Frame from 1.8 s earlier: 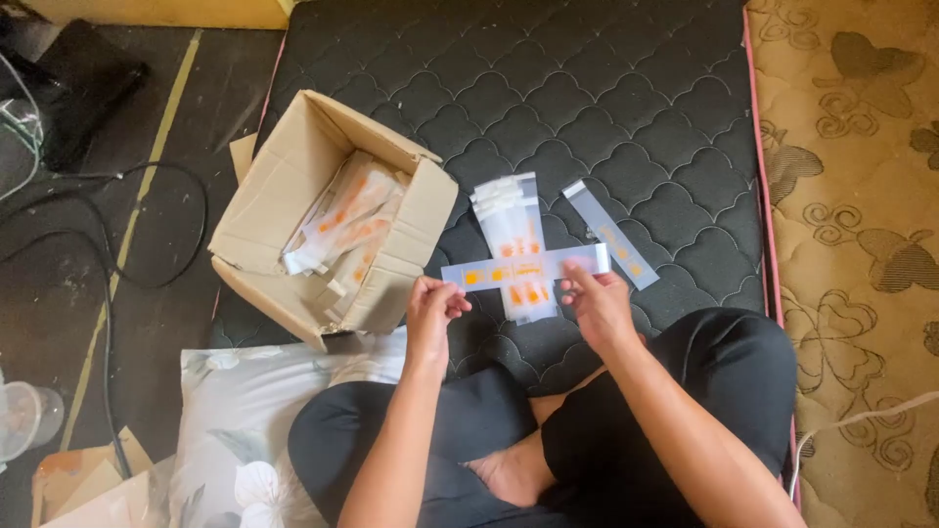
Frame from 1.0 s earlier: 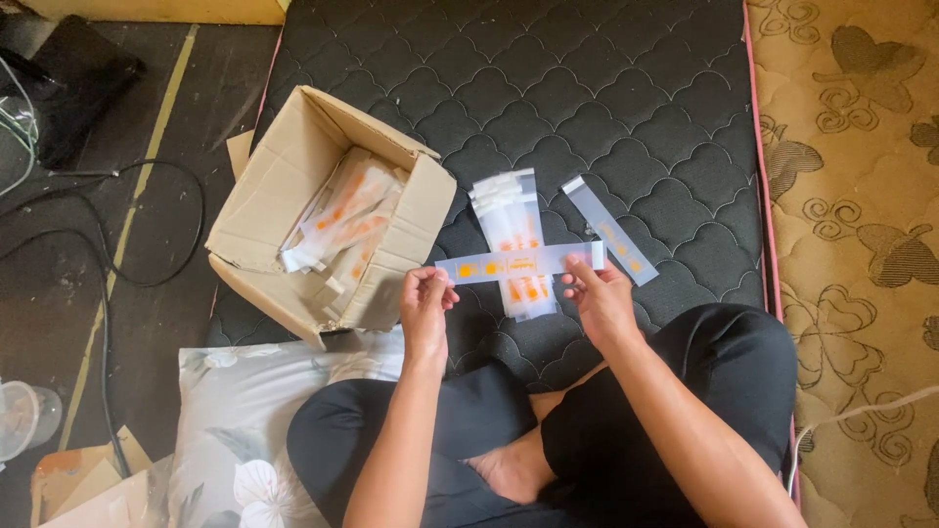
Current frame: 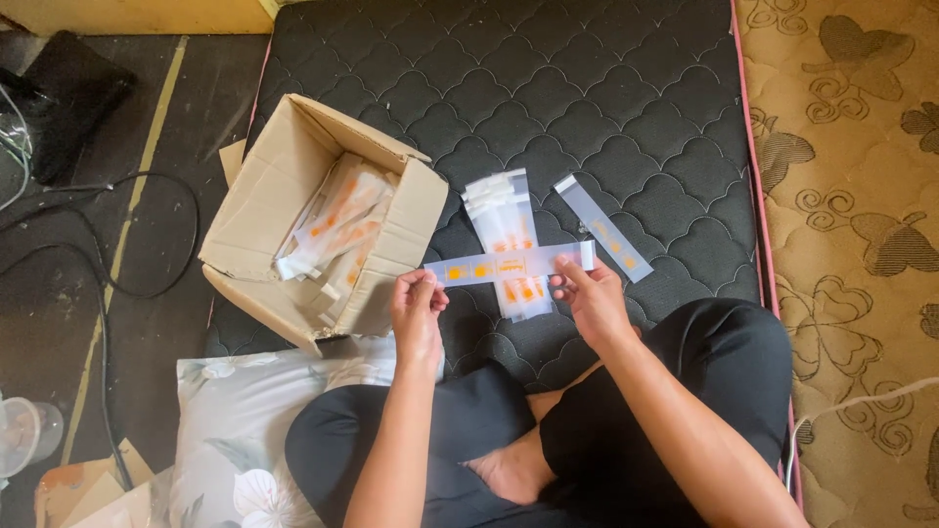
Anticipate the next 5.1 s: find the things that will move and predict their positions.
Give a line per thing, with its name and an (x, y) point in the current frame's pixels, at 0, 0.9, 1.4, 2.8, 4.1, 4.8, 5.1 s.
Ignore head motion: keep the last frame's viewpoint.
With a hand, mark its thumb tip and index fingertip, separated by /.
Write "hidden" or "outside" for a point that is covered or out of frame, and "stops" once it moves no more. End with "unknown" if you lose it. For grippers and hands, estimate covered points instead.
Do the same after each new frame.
translucent plastic sleeve with orange print: (509, 265) (508, 265) (517, 287) (463, 289) stops
left hand: (432, 276)/(429, 271) (429, 277)/(429, 270) (477, 305)/(475, 277) (438, 238)/(441, 242) stops
right hand: (558, 259)/(557, 257) (556, 260)/(557, 258) (543, 274)/(544, 263) (492, 363)/(485, 342) (490, 368)/(489, 351) stops

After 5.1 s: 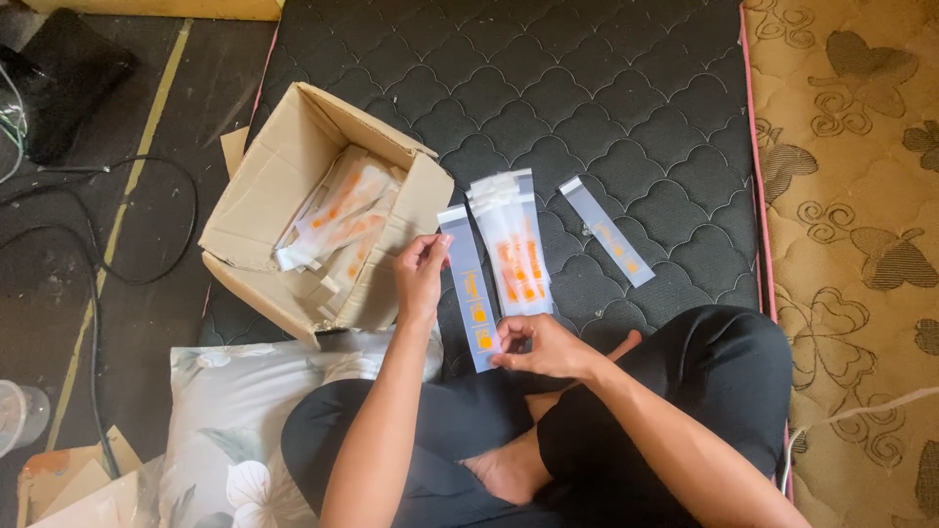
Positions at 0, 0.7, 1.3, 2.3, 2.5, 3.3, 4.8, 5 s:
translucent plastic sleeve with orange print: (471, 289) (522, 298) (501, 301) (476, 308) (475, 308) (493, 257) (521, 255) (520, 256)
left hand: (449, 238)/(451, 238) (503, 306)/(499, 295) (481, 258)/(480, 265) (450, 242)/(449, 242) (450, 242)/(449, 243) (427, 238)/(428, 236) (449, 267)/(447, 262) (445, 267)/(444, 261)
right hand: (492, 366)/(495, 352) (547, 279)/(527, 277) (532, 289)/(500, 288) (499, 329)/(489, 359) (499, 330)/(489, 360) (536, 277)/(544, 264) (576, 249)/(581, 250) (573, 249)/(577, 251)

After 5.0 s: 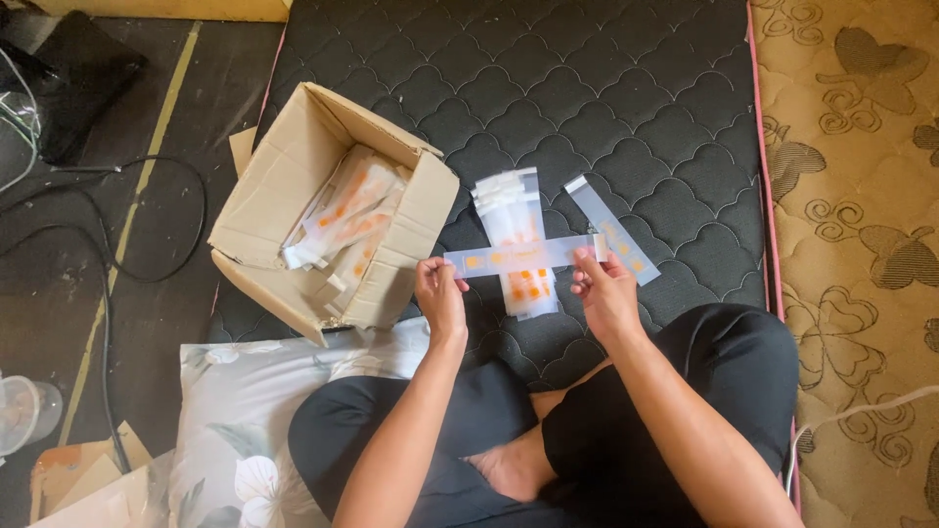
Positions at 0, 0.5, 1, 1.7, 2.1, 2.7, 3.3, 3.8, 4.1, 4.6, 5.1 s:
translucent plastic sleeve with orange print: (524, 257) (522, 257) (521, 256) (513, 260) (516, 257) (528, 308) (489, 295) (472, 291) stops
left hand: (449, 268)/(448, 261) (444, 263)/(446, 260) (440, 265)/(443, 262) (432, 263)/(434, 260) (432, 263)/(430, 254) (504, 275)/(507, 271) (463, 248)/(467, 249) (452, 239)/(453, 239) stops
right hand: (577, 250)/(580, 251) (577, 250)/(581, 251) (575, 249)/(577, 252) (561, 260)/(561, 259) (564, 256)/(562, 255) (505, 259)/(508, 252) (488, 334)/(484, 331) (475, 363)/(472, 373) (478, 370)/(472, 377) stops

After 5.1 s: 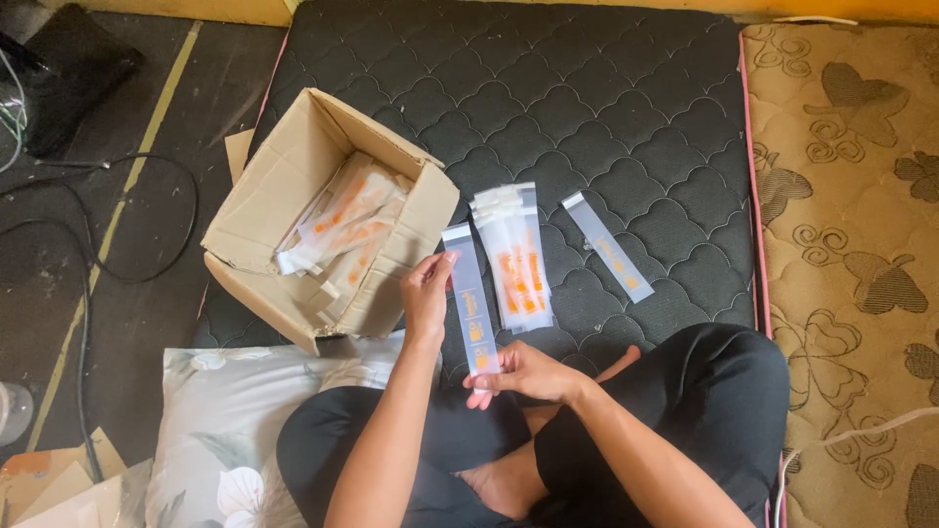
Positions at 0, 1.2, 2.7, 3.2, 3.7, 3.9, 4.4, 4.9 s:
translucent plastic sleeve with orange print: (472, 308) (525, 261) (500, 278) (494, 276) (492, 273) (490, 273) (489, 274) (530, 275)
left hand: (453, 254)/(455, 254) (516, 293)/(509, 286) (442, 289)/(444, 288) (436, 286)/(435, 283) (430, 281)/(431, 279) (430, 280)/(430, 279) (428, 278)/(427, 278) (485, 332)/(483, 322)
right hand: (474, 387)/(471, 395) (529, 298)/(522, 280) (564, 275)/(564, 271) (562, 274)/(562, 272) (560, 270)/(561, 270) (559, 271)/(560, 270) (557, 273)/(558, 269) (573, 265)/(573, 261)

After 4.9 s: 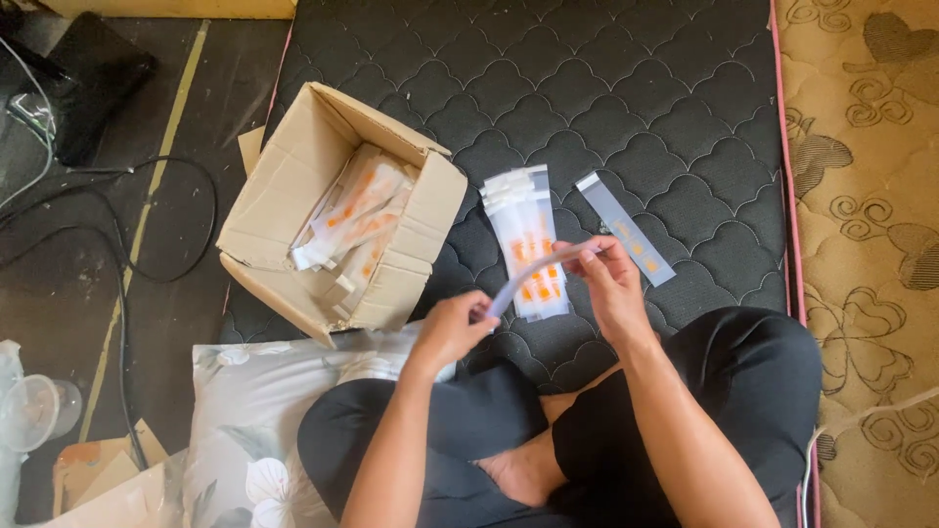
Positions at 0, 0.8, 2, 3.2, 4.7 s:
translucent plastic sleeve with orange print: (540, 264) (508, 302) (489, 294) (483, 292) (493, 282)
left hand: (496, 323)/(494, 312) (486, 259)/(488, 265) (459, 238)/(460, 240) (457, 236)/(457, 236) (476, 245)/(479, 248)
right hand: (584, 252)/(583, 248) (514, 310)/(513, 296) (496, 340)/(505, 340) (498, 345)/(498, 341) (529, 288)/(499, 294)

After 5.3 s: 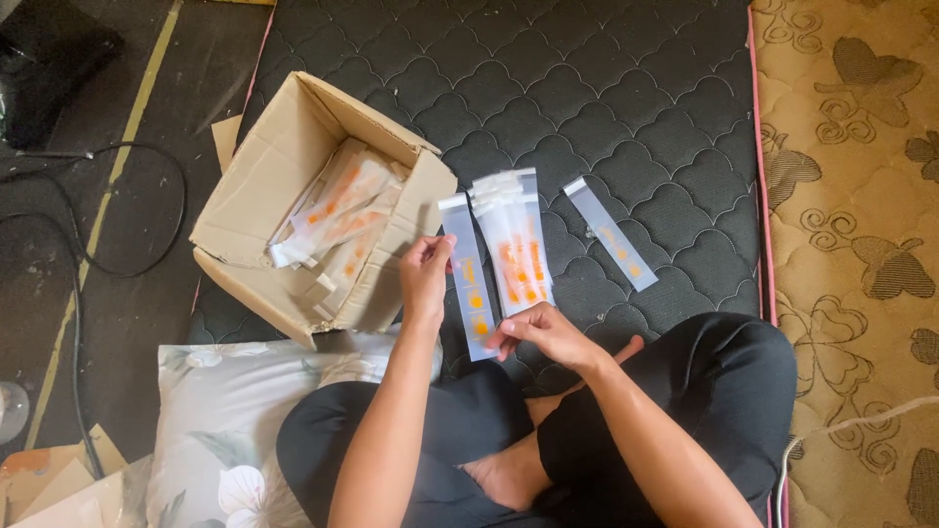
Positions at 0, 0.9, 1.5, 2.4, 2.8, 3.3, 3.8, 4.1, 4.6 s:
translucent plastic sleeve with orange print: (469, 277) (468, 279) (507, 259) (499, 263) hidden hidden hidden hidden hidden
translucent plastic sleeve with orange print: hidden hidden hidden (595, 238) (471, 261) (473, 270) (405, 259) stops
left hand: (452, 240)/(454, 243) (452, 241)/(454, 243) (494, 270)/(477, 260) (507, 311)/(498, 280) (483, 294)/(475, 278) (465, 276)/(467, 257) (287, 216)/(292, 207) (325, 253)/(321, 245) (346, 273)/(352, 273)
right hand: (499, 324)/(488, 346) (493, 329)/(485, 352) (505, 313)/(508, 320) (597, 241)/(603, 241) (502, 256)/(508, 250) (482, 263)/(506, 268) (385, 204)/(401, 204) (345, 245)/(345, 241) (400, 242)/(405, 246)

